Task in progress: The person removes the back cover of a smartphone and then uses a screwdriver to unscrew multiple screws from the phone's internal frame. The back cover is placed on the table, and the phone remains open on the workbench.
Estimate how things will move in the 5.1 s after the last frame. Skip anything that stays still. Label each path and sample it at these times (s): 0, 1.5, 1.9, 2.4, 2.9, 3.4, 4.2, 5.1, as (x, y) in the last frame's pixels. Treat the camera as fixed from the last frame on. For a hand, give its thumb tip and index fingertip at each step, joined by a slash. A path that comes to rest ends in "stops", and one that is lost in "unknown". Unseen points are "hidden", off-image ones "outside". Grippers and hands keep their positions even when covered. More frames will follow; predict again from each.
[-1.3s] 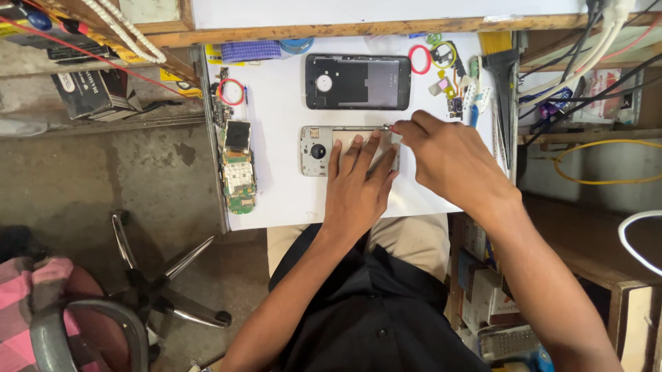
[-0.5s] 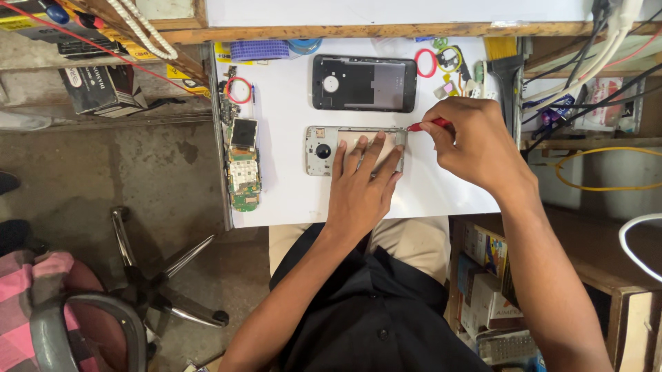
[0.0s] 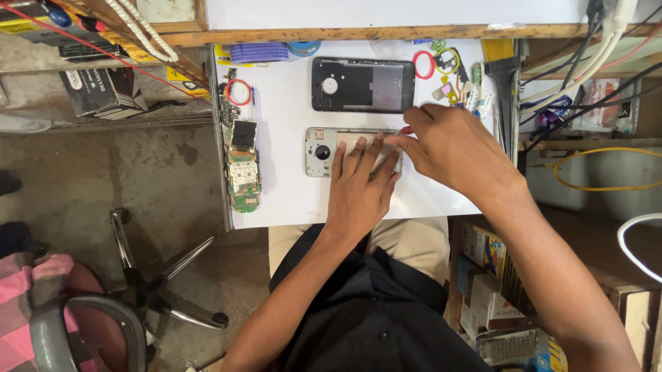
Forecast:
red precision screwdriver: (408, 130) (418, 120) (421, 122) (409, 126) (408, 127) (409, 128) (447, 112) (448, 70)
right hand: (395, 140)/(415, 131) (413, 132)/(417, 93) (422, 130)/(412, 102) (406, 118)/(407, 108) (406, 123)/(406, 99) (406, 126)/(405, 98) (441, 110)/(479, 88) (458, 62)/(446, 62)

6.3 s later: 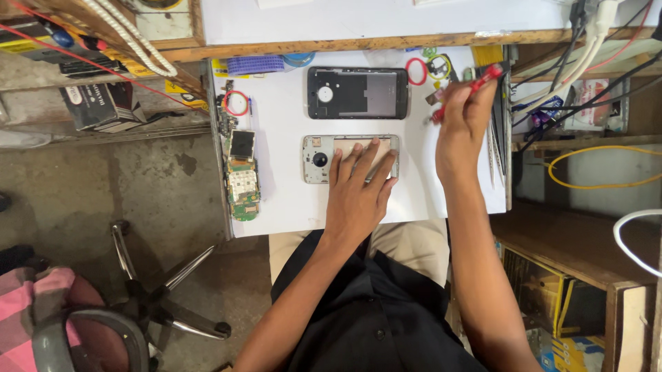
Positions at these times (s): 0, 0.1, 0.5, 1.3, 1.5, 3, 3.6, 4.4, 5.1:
red precision screwdriver: (468, 91) (463, 108) (446, 122) (450, 131) (447, 127) (450, 127) (428, 138) (415, 145) (417, 147)
left hand: (393, 181)/(392, 155) (393, 182)/(393, 157) (393, 181)/(395, 157) (392, 181)/(382, 154) (392, 179)/(376, 158) (393, 181)/(396, 161) stops
right hand: (461, 95)/(459, 92) (450, 109)/(457, 114) (433, 112)/(471, 101) (435, 126)/(481, 108) (439, 117)/(476, 107) (438, 130)/(489, 108) (412, 141)/(445, 125) (426, 152)/(411, 123) (404, 152)/(425, 143)

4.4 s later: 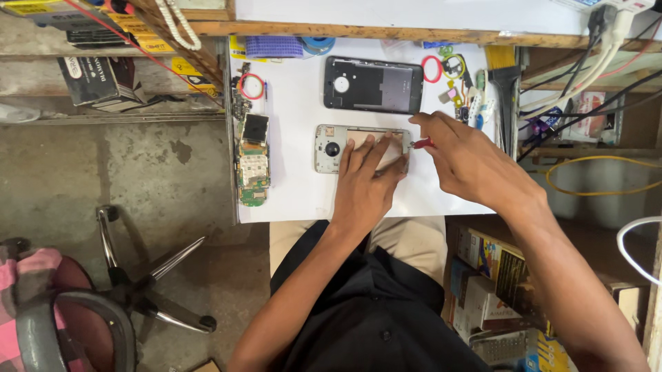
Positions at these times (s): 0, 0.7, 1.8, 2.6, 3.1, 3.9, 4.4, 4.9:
red precision screwdriver: (423, 144) (423, 147) (423, 143) (429, 144) (423, 147) (448, 133) (453, 110) (453, 75)
right hand: (433, 151)/(420, 122) (410, 151)/(431, 143) (428, 126)/(432, 119) (423, 156)/(439, 129) (423, 139)/(436, 139) (437, 134)/(475, 107) (454, 105)/(473, 88) (463, 67)/(447, 70)

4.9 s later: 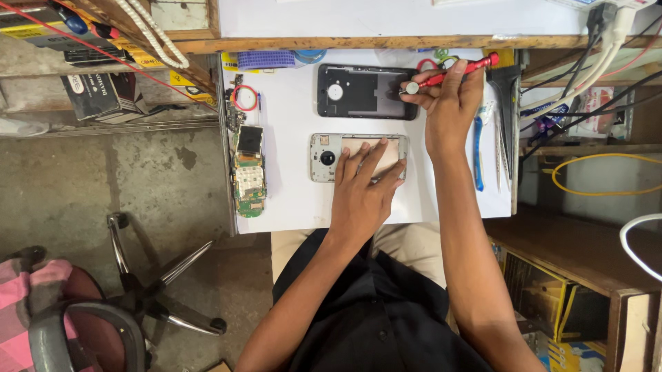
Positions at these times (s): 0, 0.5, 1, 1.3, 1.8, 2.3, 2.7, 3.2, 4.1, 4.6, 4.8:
red precision screwdriver: (453, 73) (456, 76) (458, 135) (443, 149) (436, 155) (400, 159) (400, 158) (402, 162) (409, 158) stops
left hand: (397, 181)/(403, 164) (397, 182)/(401, 164) (395, 182)/(395, 155) (396, 181)/(393, 156) (393, 179)/(392, 153) (388, 177)/(389, 152) (383, 177)/(386, 151) (381, 176)/(384, 151) (389, 175)/(388, 149) stops
right hand: (462, 65)/(447, 68) (466, 70)/(462, 56) (446, 131)/(476, 117) (428, 146)/(465, 130) (422, 154)/(451, 138) (404, 162)/(421, 175) (405, 162)/(407, 150) (395, 178)/(409, 160) (422, 167)/(405, 131) (414, 161)/(409, 137) (418, 165)/(409, 139)

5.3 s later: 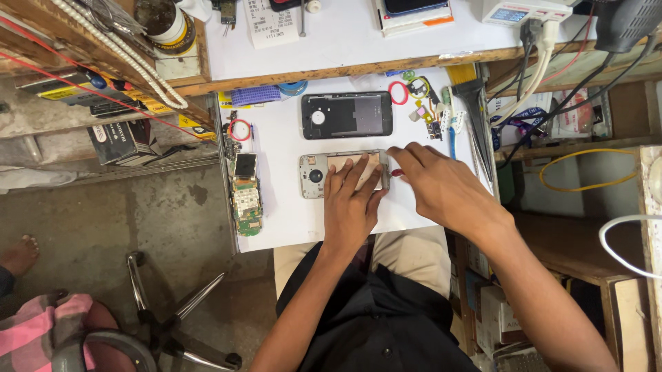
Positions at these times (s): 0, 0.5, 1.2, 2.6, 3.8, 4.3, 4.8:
red precision screwdriver: (397, 173) (396, 172) (428, 135) (424, 108) (425, 174) (415, 172) (405, 181)
right hand: (405, 178)/(393, 151) (395, 173)/(394, 153) (424, 134)/(438, 111) (420, 104)/(422, 108) (413, 176)/(445, 156) (405, 175)/(435, 154) (392, 184)/(400, 180)

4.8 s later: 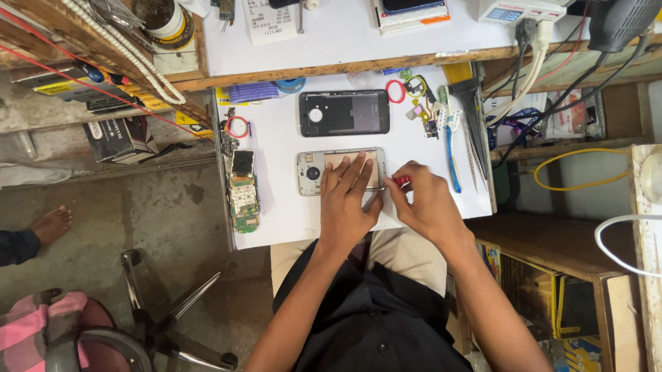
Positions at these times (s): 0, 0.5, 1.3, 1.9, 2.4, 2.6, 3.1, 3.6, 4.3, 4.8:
red precision screwdriver: (401, 181) (396, 183) (385, 187) (385, 187) (387, 188) (391, 186) (384, 188) (389, 186) stops
right hand: (388, 183)/(396, 179) (385, 182)/(377, 158) (397, 198)/(386, 176) (389, 189)/(381, 171) (416, 205)/(383, 179) (389, 198)/(401, 183) (389, 189)/(382, 175) (393, 193)/(386, 179) (391, 185)/(392, 169) (405, 192)/(386, 176)

